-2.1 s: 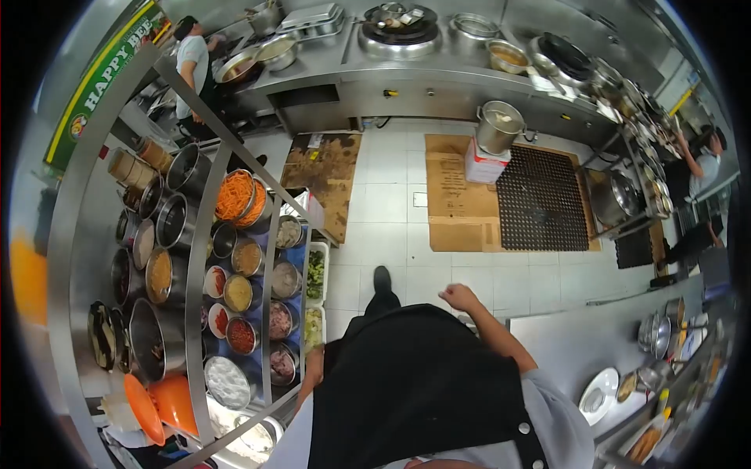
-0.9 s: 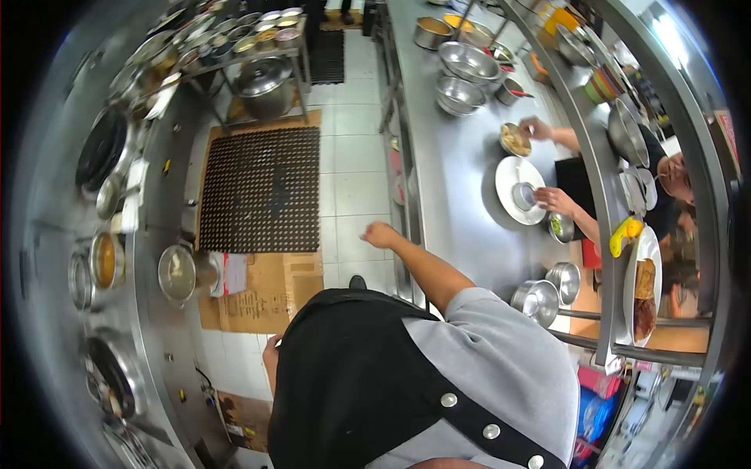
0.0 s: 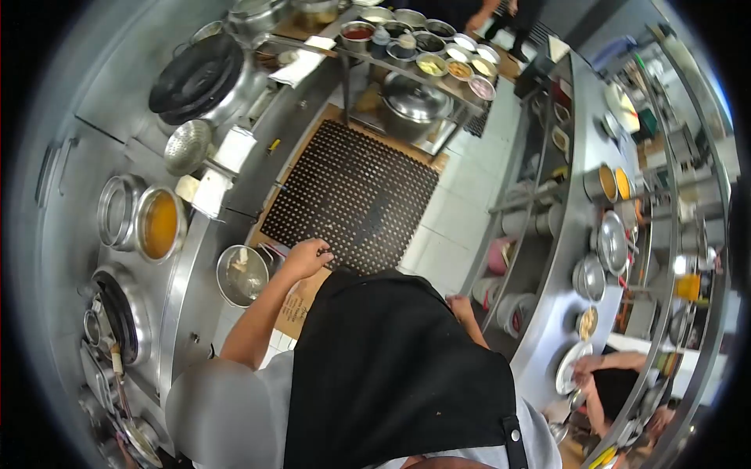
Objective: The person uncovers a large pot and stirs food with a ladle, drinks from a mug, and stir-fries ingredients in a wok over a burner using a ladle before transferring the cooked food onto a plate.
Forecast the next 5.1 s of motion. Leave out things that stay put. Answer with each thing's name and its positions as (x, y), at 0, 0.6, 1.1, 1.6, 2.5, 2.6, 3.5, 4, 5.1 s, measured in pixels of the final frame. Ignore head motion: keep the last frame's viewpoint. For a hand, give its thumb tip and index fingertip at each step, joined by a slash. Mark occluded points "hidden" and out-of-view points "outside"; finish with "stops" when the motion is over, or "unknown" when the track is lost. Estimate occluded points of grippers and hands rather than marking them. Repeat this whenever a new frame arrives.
white cloth: hidden hidden hidden hidden (698, 219) (693, 218) (360, 252) (234, 97) (171, 122)
long steel ladle with wooden handle: (303, 46) (303, 46) (303, 46) (303, 46) (303, 46) (303, 46) (303, 46) (296, 53) (261, 49)
left hand: (331, 253)/(325, 246) (298, 265)/(294, 268) (402, 270)/(401, 278) (428, 253)/(432, 260) (692, 237)/(696, 226) (692, 226)/(694, 209) (349, 258)/(335, 271) (212, 96)/(227, 97) (176, 115)/(177, 116)
right hand: (445, 295)/(445, 299) (335, 126)/(340, 134) (306, 112)/(304, 117) (311, 105)/(310, 110) (359, 246)/(354, 244) (358, 242)/(353, 239) (366, 120)/(369, 121) (341, 47)/(337, 61) (280, 51)/(284, 52)

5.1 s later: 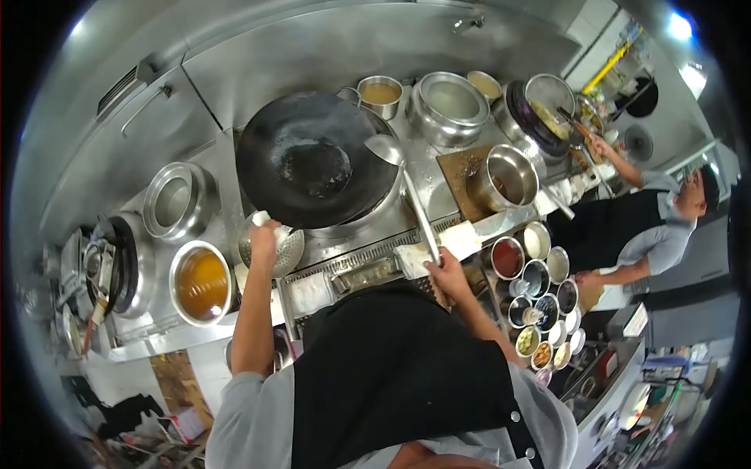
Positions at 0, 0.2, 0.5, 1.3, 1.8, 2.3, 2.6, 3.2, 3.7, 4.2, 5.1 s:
white cloth: (268, 225) (257, 219) (262, 208) (296, 229) (307, 303) (311, 403) (333, 434) (264, 369) (292, 280) (357, 241) (305, 394)
long steel ladle with wooden handle: (413, 199) (420, 193) (396, 181) (458, 224) (440, 203) (256, 269) (245, 273) (252, 260) (386, 157) (375, 169) (255, 239)
large black wok: (315, 159) (305, 155) (321, 150) (322, 164) (331, 155) stops
left hand: (277, 219)/(279, 218) (264, 216)/(263, 211) (275, 215)/(262, 206) (296, 218)/(294, 220) (306, 294)/(307, 290) (319, 399)/(312, 400) (338, 428)/(338, 433) (273, 368)/(272, 365) (305, 289)/(286, 271) (358, 255)/(345, 243) (307, 386)/(305, 388)
right hand: (425, 260)/(428, 257) (432, 253)/(437, 241) (404, 221)/(408, 203) (466, 278)/(471, 261) (453, 258)/(457, 244) (274, 314)/(261, 296) (251, 315)/(242, 302) (259, 296)/(252, 294) (409, 196)/(406, 182) (396, 212)/(397, 183) (271, 275)/(271, 276)

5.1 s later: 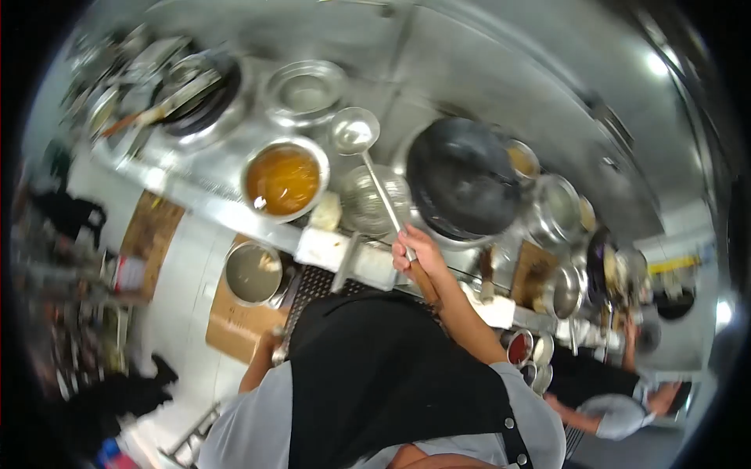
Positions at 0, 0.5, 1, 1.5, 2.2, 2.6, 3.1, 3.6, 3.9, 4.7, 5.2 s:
white cloth: (278, 338) (305, 293) hidden hidden (406, 433) outside (444, 448) (458, 413) (454, 418) (438, 421) (449, 400)
long steel ladle with wooden handle: (380, 188) (523, 230) (499, 300) (492, 312) stops
small steel ingredient bowl: hidden hidden hidden outside outside outside outside (491, 447) (489, 450) (473, 451) (480, 426)
left hand: (285, 333)/(281, 333) (309, 304)/(306, 303) (300, 314)/(298, 313) (368, 365)/(369, 360) (396, 435)/(403, 432) outside (438, 457)/(447, 450) (455, 424)/(460, 413) (454, 429)/(458, 417) (443, 429)/(442, 416) (452, 410)/(451, 399)
right hand: (401, 230)/(398, 230) (506, 258)/(524, 246) (492, 338)/(505, 328) outside/(370, 468) outside outside outside (486, 439)/(488, 437) (486, 439)/(488, 435) (486, 420)/(487, 417) (479, 416)/(483, 411)

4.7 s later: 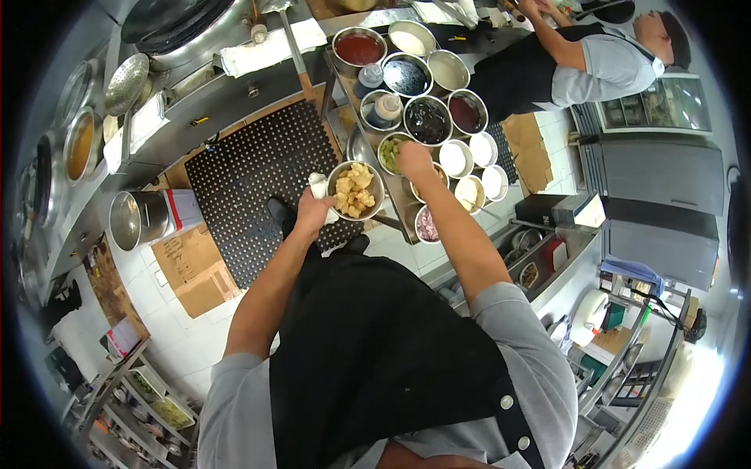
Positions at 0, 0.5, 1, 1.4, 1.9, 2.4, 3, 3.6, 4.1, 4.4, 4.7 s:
white cloth: (320, 191) (318, 158) (317, 148) (289, 148) (171, 174) (160, 126) (189, 123) (189, 159) (182, 158) (178, 143) (148, 109)
long steel ladle with wooden handle: (292, 45) (292, 45) (292, 45) (292, 45) (292, 39) (304, 35) (389, 58) (386, 62) (386, 60) (377, 51) (352, 21)
small steel ingredient bowl: (356, 191) (334, 147) (336, 134) (309, 136) (158, 132) (161, 84) (209, 82) (212, 109) (203, 104) (195, 91) (154, 56)
left hand: (333, 197)/(325, 183) (329, 167)/(324, 157) (328, 158)/(325, 146) (300, 157)/(298, 143) (181, 170)/(181, 158) (170, 126)/(175, 115) (201, 125)/(203, 113) (205, 155)/(202, 145) (198, 151)/(198, 144) (190, 138)/(190, 131) (158, 106)/(162, 100)
right hand: (401, 153)/(401, 150) (392, 156)/(395, 147) (394, 153)/(392, 147) (334, 124)/(334, 120) (289, 73)/(303, 67) (280, 86)/(289, 98) (394, 99)/(395, 95) (407, 99)/(403, 100) (406, 95)/(401, 99) (394, 84)/(387, 89) (362, 47)/(349, 50)

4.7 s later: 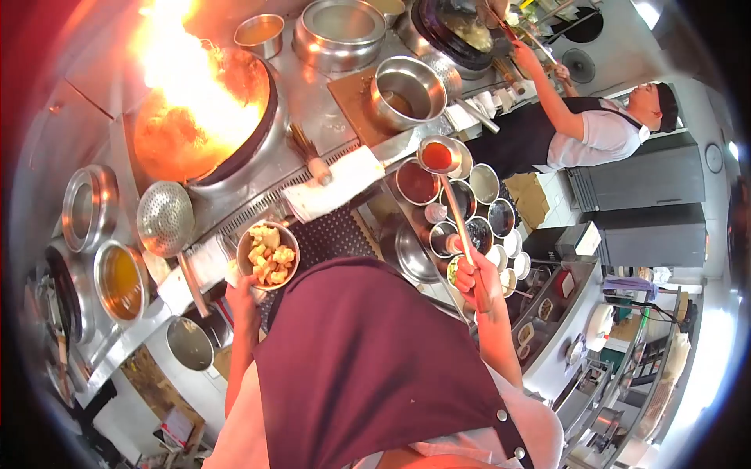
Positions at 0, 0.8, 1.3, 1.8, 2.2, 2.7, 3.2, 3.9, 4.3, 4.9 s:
white cloth: (235, 274) (133, 232) (134, 136) (120, 195) (116, 244) (322, 412) outside (306, 390) (282, 375) (203, 295)
long steel ladle with wooden handle: (453, 205) (262, 127) (276, 162) (248, 134) (262, 161) (279, 172) (273, 184) (267, 178) (280, 78) (258, 43)
small steel ingredient bowl: (268, 254) (153, 201) (156, 133) (172, 107) (132, 201) (320, 387) outside hidden hidden hidden
left hand: (251, 275)/(245, 261) (143, 219)/(139, 213) (147, 143)/(135, 135) (150, 119)/(144, 112) (131, 231)/(118, 234) (326, 407)/(326, 411) outside (316, 388)/(303, 390) (289, 366)/(286, 366) (214, 288)/(211, 285)
right hand: (474, 246)/(459, 241) (275, 152)/(275, 147) (327, 216)/(320, 183) (303, 189)/(293, 151) (322, 210)/(310, 180) (324, 212)/(309, 185) (310, 220)/(299, 196) (313, 209)/(297, 184) (296, 110)/(300, 91) (266, 40)/(261, 46)

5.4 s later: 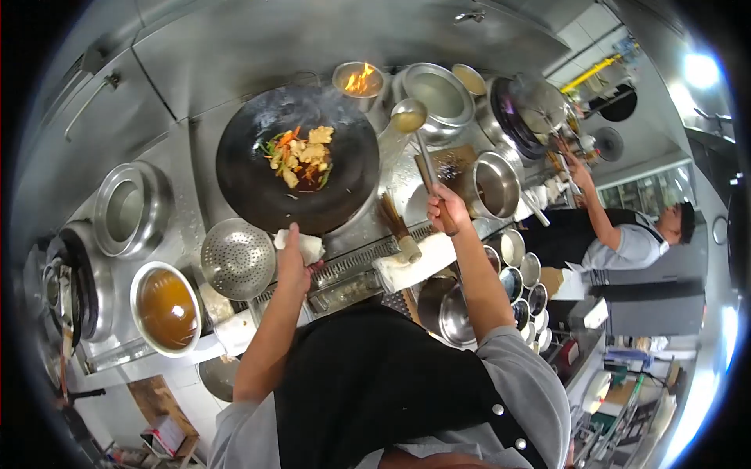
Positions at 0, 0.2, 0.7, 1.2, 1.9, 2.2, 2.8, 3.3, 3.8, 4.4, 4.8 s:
white cloth: (303, 246) (301, 247) (334, 299) (470, 309) (505, 239) (504, 238) (453, 300) (363, 350) (328, 336) (296, 261) (306, 248)
long steel ladle with wooden handle: (424, 155) (442, 176) (480, 261) (537, 290) (528, 283) (528, 285) (544, 292) (530, 292) (388, 229) (348, 195) (348, 223)
left hand: (292, 227)/(303, 232) (302, 232)/(302, 232) (341, 291)/(340, 284) (480, 304)/(476, 299) (505, 247)/(497, 237) (506, 248)/(498, 238) (462, 309)/(450, 297) (373, 354)/(364, 350) (328, 320)/(332, 314) (271, 243)/(298, 245) (308, 235)/(306, 234)
right hand: (437, 183)/(433, 182) (439, 216)/(442, 208) (477, 311)/(479, 295) (535, 317)/(539, 304) (528, 315)/(533, 301) (528, 313)/(532, 300) (544, 311)/(541, 311) (541, 316)/(530, 313) (403, 249)/(393, 250) (360, 233)/(359, 217) (387, 270)/(387, 240)

